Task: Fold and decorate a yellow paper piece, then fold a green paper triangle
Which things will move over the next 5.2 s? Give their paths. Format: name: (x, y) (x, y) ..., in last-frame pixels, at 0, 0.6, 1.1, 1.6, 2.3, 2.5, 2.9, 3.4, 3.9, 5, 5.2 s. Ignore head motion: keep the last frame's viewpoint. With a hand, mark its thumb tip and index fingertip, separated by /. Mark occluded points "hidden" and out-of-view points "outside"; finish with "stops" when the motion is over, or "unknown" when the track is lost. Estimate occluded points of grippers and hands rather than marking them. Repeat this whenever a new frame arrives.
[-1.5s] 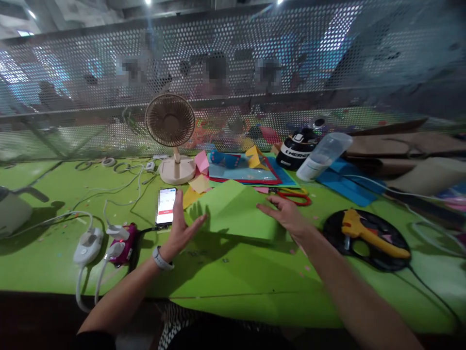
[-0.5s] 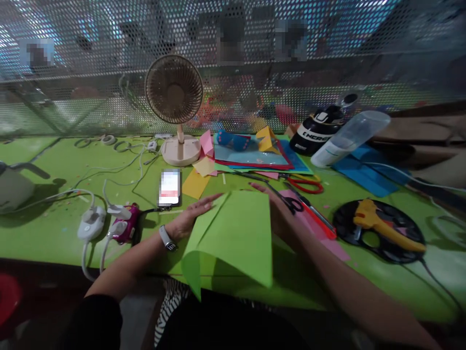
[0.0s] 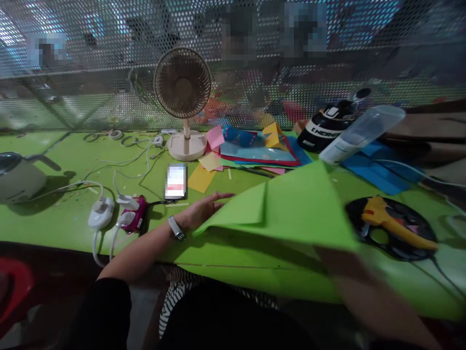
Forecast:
green paper sheet: (255, 213) (277, 194) (238, 214) (253, 245) (246, 231) (246, 230) (242, 224) (233, 210) (233, 205) stops
left hand: (220, 193)/(234, 196) (222, 212)/(201, 161) (210, 218)/(229, 215) (225, 268)/(233, 270) (225, 246)/(233, 216) (223, 246)/(232, 218) (224, 242)/(232, 218) (215, 256)/(228, 221) (221, 224)/(222, 220) (220, 215)/(221, 203) (224, 227)/(236, 214)

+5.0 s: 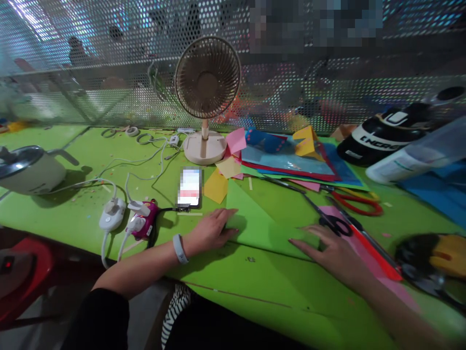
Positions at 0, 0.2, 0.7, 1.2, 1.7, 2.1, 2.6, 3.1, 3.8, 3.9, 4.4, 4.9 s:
green paper sheet: (256, 224) (256, 222) (259, 219) (258, 215) (257, 215) (256, 213) (255, 213) (255, 214) (254, 214) (254, 214) (261, 216) (265, 227)
left hand: (237, 231)/(239, 216) (242, 246)/(258, 233) (249, 263)/(259, 238) (249, 263)/(257, 234) (249, 264)/(256, 234) (248, 262)/(256, 234) (249, 262)/(255, 233) (249, 260)/(251, 230) (248, 262)/(255, 233) (248, 262)/(255, 235) (245, 244)/(240, 194) (224, 235)/(248, 213)
right hand: (292, 243)/(296, 234) (291, 241)/(296, 234) (289, 245)/(287, 221) (270, 270)/(264, 236) (269, 271)/(262, 237) (271, 269)/(263, 238) (269, 268)/(262, 236) (269, 269)/(262, 234) (268, 270)/(259, 236) (270, 267)/(262, 234) (302, 240)/(306, 202) (302, 270)/(285, 222)

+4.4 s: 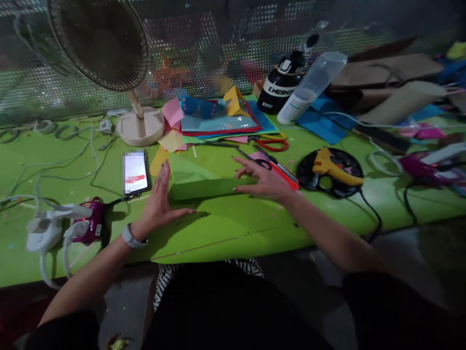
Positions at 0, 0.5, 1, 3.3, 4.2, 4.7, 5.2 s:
green paper sheet: (200, 182) (209, 191) (207, 190) (207, 180) (202, 179) stops
left hand: (193, 211)/(174, 168) (178, 211)/(191, 183) (175, 208)/(198, 188) (210, 226)/(209, 191) stops
right hand: (235, 190)/(234, 159) (241, 213)/(222, 180) (245, 208)/(223, 190) unknown

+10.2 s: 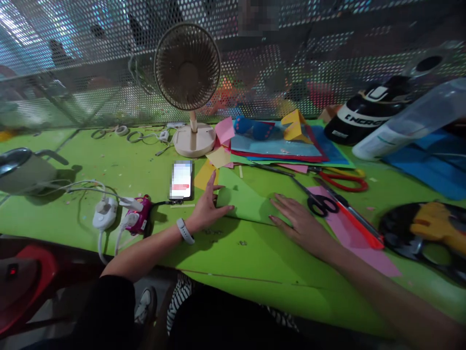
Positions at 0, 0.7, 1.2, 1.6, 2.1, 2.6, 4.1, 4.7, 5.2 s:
left hand: (232, 207)/(211, 170) (228, 208)/(222, 176) (228, 207)/(229, 180) (250, 245)/(252, 215) (250, 245)/(252, 215) (251, 244)/(253, 214) (249, 246)/(250, 215) (238, 248)/(241, 216) (236, 251)/(237, 218)
right hand: (273, 220)/(268, 200) (273, 220)/(269, 201) (273, 219)/(268, 199) (272, 217)/(268, 197) (269, 221)/(264, 202) (265, 235)/(256, 209) (261, 249)/(253, 213) (291, 253)/(285, 218) (256, 252)/(248, 216)

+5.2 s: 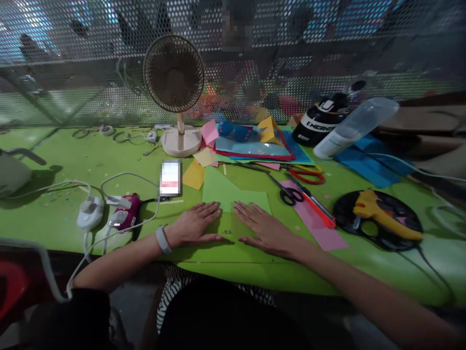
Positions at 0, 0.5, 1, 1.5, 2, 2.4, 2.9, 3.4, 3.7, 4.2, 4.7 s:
green paper sheet: (229, 194) (230, 194) (230, 191) (236, 200) (232, 204) (230, 202) (229, 192) (235, 194) stops
orange-red utility knife: (317, 207) (317, 207) (317, 207) (317, 207) (317, 207) (317, 207) (317, 207) (314, 192) (314, 194) (304, 212) (302, 218)
left hand: (222, 241)/(222, 211) (234, 238)/(227, 207) (227, 241)/(229, 205) (232, 242)/(229, 210) (243, 200)/(233, 177) (235, 186)/(223, 165) (238, 227)/(238, 198) (239, 230)/(244, 202) (240, 241)/(247, 211) stops
right hand: (239, 241)/(231, 209) (257, 242)/(252, 209) (258, 239)/(253, 206) (250, 227)/(246, 201) (242, 236)/(235, 210) unknown

